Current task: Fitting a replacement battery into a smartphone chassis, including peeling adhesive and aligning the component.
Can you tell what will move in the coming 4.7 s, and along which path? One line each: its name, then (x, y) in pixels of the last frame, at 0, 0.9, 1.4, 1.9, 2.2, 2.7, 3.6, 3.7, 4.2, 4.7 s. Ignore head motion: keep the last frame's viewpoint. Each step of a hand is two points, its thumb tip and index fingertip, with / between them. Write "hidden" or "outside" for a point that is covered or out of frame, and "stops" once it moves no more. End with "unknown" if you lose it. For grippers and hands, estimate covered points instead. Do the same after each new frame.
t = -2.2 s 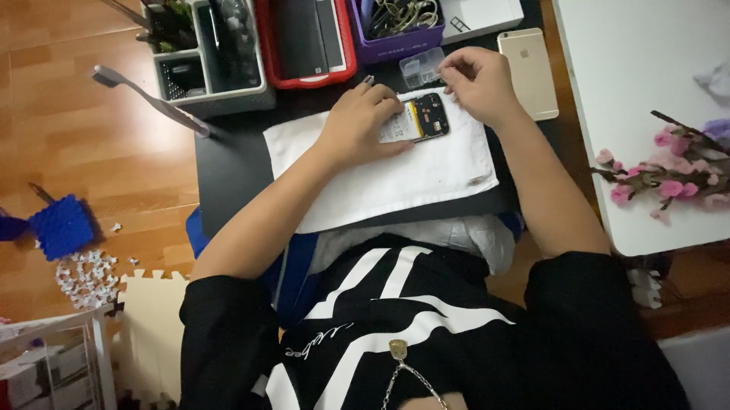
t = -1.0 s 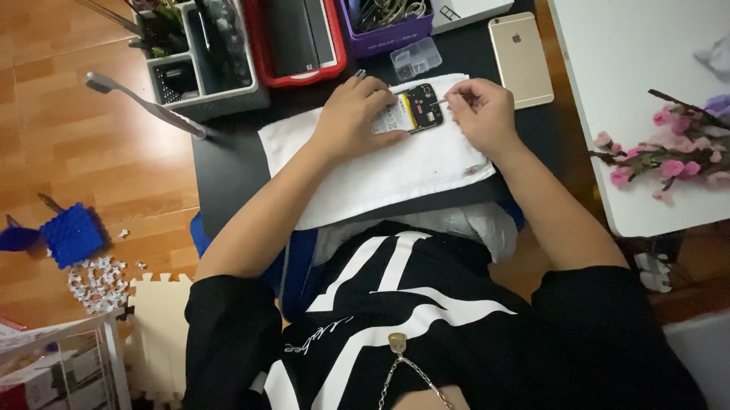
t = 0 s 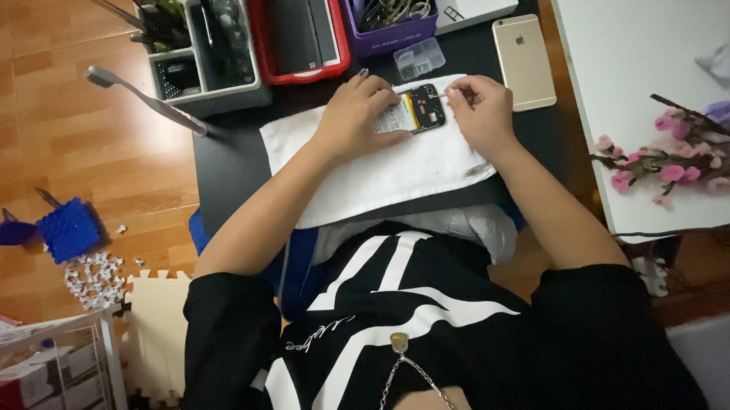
small thin metal tool: (441, 96) (456, 114) (454, 115) (455, 115) (455, 115) (455, 115) (455, 116) (455, 116) (434, 104) (426, 106)
right hand: (448, 90)/(446, 90) (463, 109)/(460, 108) (462, 109)/(458, 110) (462, 111)/(459, 110) (464, 110)/(460, 111) (462, 109)/(459, 110) (462, 111)/(459, 111) (463, 111)/(460, 111) (444, 98)/(440, 99) (435, 98)/(430, 99)

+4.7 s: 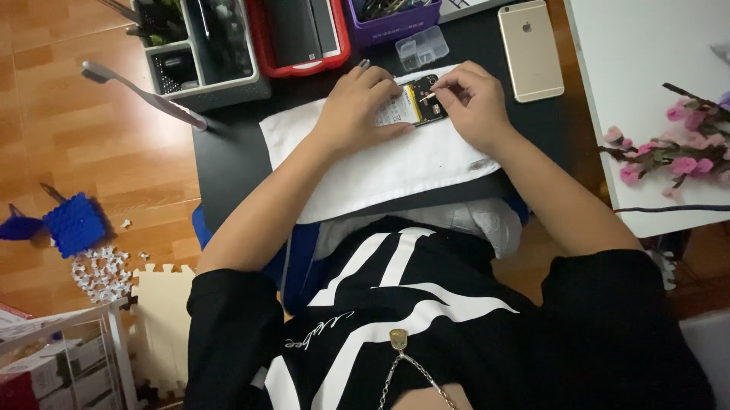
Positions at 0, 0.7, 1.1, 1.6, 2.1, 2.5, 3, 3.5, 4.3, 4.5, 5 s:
right hand: (438, 89)/(433, 89) (438, 90)/(434, 89) (440, 90)/(434, 89) (439, 90)/(434, 91) (440, 93)/(435, 92) (435, 94)/(436, 99) (444, 100)/(434, 103) (442, 98)/(432, 100) (428, 97)/(433, 98) (423, 95)/(434, 102) (420, 98)/(434, 101)

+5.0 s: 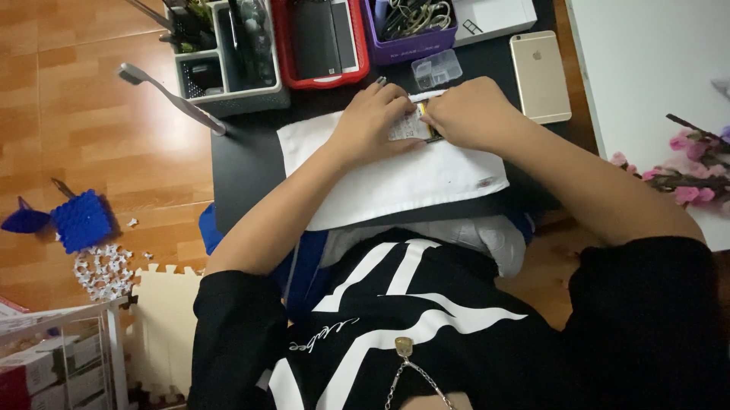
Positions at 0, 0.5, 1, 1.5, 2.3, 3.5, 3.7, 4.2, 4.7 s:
small thin metal tool: hidden hidden hidden hidden (428, 78) (414, 93) (413, 95) (412, 97) (418, 88)
left hand: (417, 141)/(413, 109) (418, 141)/(414, 108) (417, 144)/(415, 110) (417, 144)/(413, 110) (418, 146)/(411, 110) (410, 109)/(402, 94) (412, 110)/(405, 97) (408, 108)/(403, 105) (405, 109)/(401, 109)
right hand: (433, 116)/(446, 120) (442, 117)/(442, 116) (431, 111)/(438, 116) (428, 106)/(442, 118) (434, 75)/(432, 80) (421, 86)/(423, 91) (418, 89)/(419, 95) (416, 92)/(416, 98) (426, 83)/(425, 86)

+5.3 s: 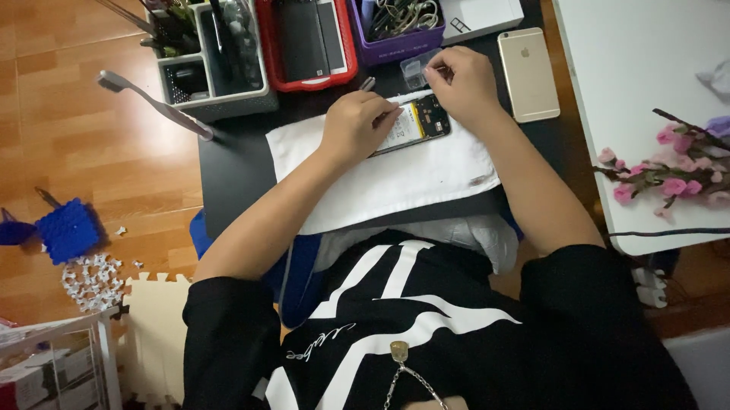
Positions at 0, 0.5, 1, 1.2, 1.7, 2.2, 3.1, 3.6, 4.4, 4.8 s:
small thin metal tool: (420, 73) (426, 66) (425, 68) (425, 71) (421, 73) (423, 72) (426, 71) (427, 72) (431, 63) (428, 71)
right hand: (428, 70)/(428, 75) (433, 64)/(434, 67) (432, 65)/(432, 70) (431, 69)/(435, 75) (428, 71)/(429, 75) (429, 68)/(427, 66) (434, 69)/(426, 68) (435, 67)/(427, 68) (439, 59)/(432, 56) (433, 69)/(428, 68)

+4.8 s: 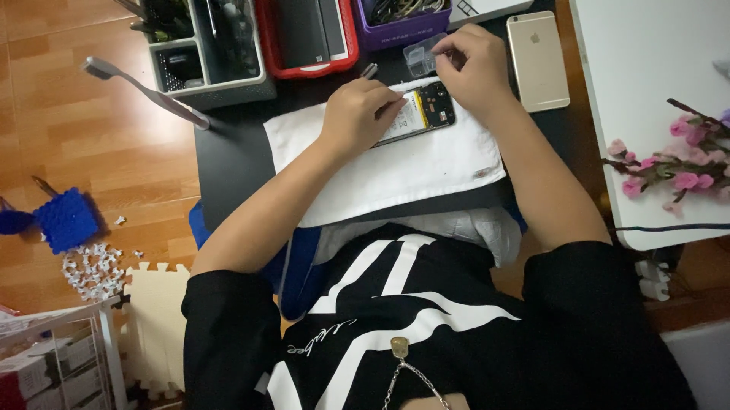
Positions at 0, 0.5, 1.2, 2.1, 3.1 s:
left hand: (401, 100)/(400, 98) (403, 102)/(400, 100) (402, 102)/(399, 100) (426, 106)/(416, 106) (419, 93)/(416, 89)

